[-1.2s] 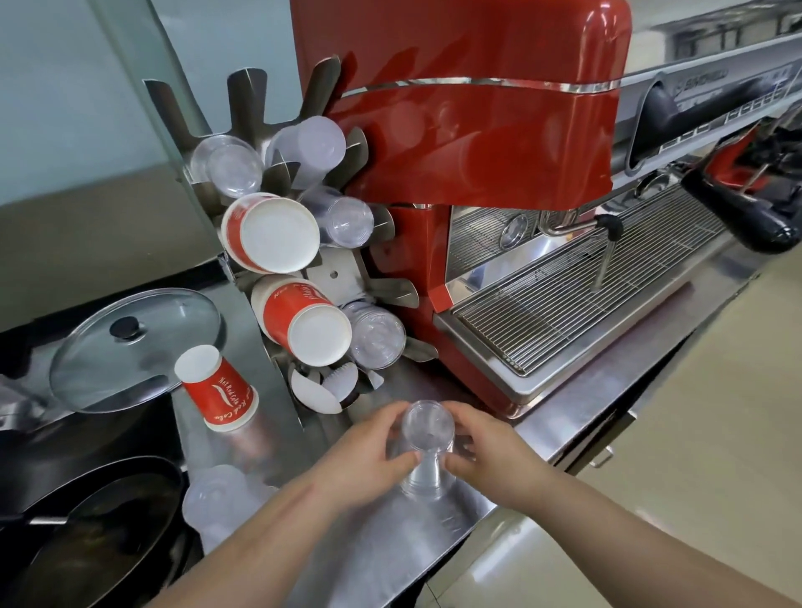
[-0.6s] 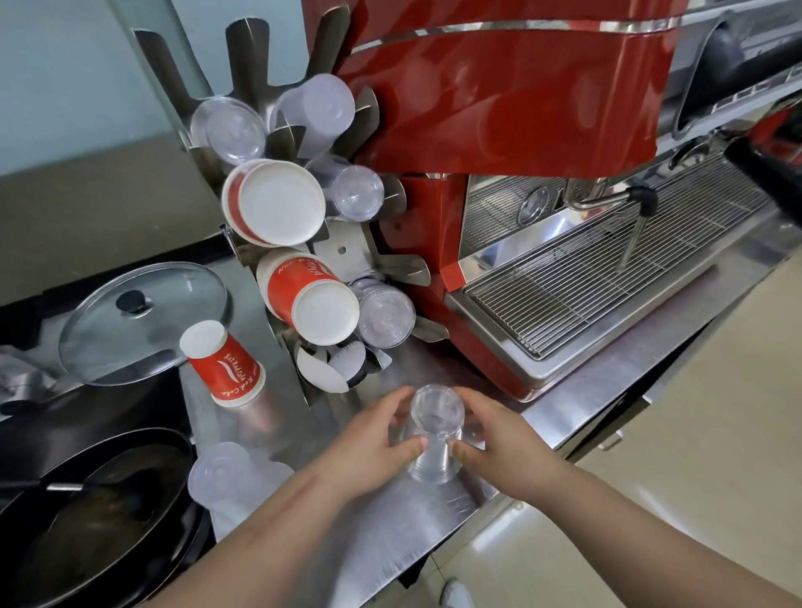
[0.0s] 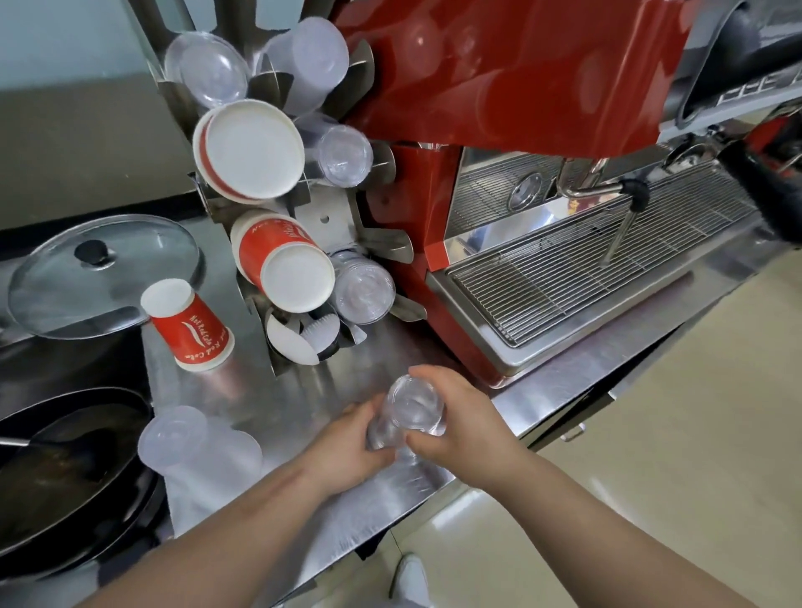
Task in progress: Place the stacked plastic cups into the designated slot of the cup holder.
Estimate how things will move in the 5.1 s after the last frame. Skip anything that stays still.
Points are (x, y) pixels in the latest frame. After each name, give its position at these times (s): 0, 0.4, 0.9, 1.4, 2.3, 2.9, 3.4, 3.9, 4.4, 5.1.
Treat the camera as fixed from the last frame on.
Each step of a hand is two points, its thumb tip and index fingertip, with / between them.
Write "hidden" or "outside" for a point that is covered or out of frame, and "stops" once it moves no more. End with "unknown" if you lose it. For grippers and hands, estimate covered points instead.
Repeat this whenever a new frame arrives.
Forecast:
clear plastic cup stack: (407, 415) (423, 418) (467, 313) (506, 125) (382, 104) (355, 109) (345, 113) (339, 135) (337, 147) (334, 130)
left hand: (394, 453)/(404, 405) (413, 450)/(406, 377) (438, 374)/(427, 284) (420, 220)/(425, 67) (339, 115)/(379, 51) (329, 142)/(349, 98) (334, 106)/(358, 70) (323, 116)/(340, 117) (323, 118)/(344, 125) (271, 67)/(296, 72)
right hand: (408, 437)/(406, 371) (426, 451)/(433, 377) (478, 325)/(490, 215) (551, 138)/outside (390, 126)/outside (360, 117)/(368, 5) (341, 131)/(351, 33) (327, 149)/(344, 82) (329, 171)/(346, 98) (329, 121)/(347, 113)

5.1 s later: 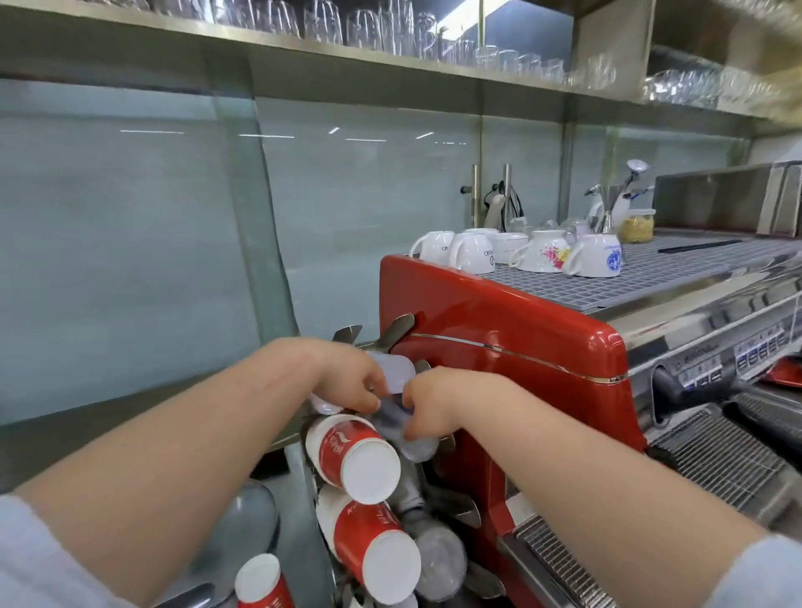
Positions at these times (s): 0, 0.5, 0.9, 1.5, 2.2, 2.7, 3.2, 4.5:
frosted plastic cup stack: hidden outside outside outside outside (158, 560) (230, 360) (388, 336)
left hand: (376, 407)/(387, 399) (224, 500)/(258, 471) outside outside outside (169, 546)/(169, 460) (241, 341)/(233, 261) (394, 340)/(394, 282)
right hand: (411, 432)/(420, 420) (279, 479)/(288, 449) outside outside outside (209, 586)/(237, 511) (287, 391)/(304, 338) (392, 377)/(404, 339)

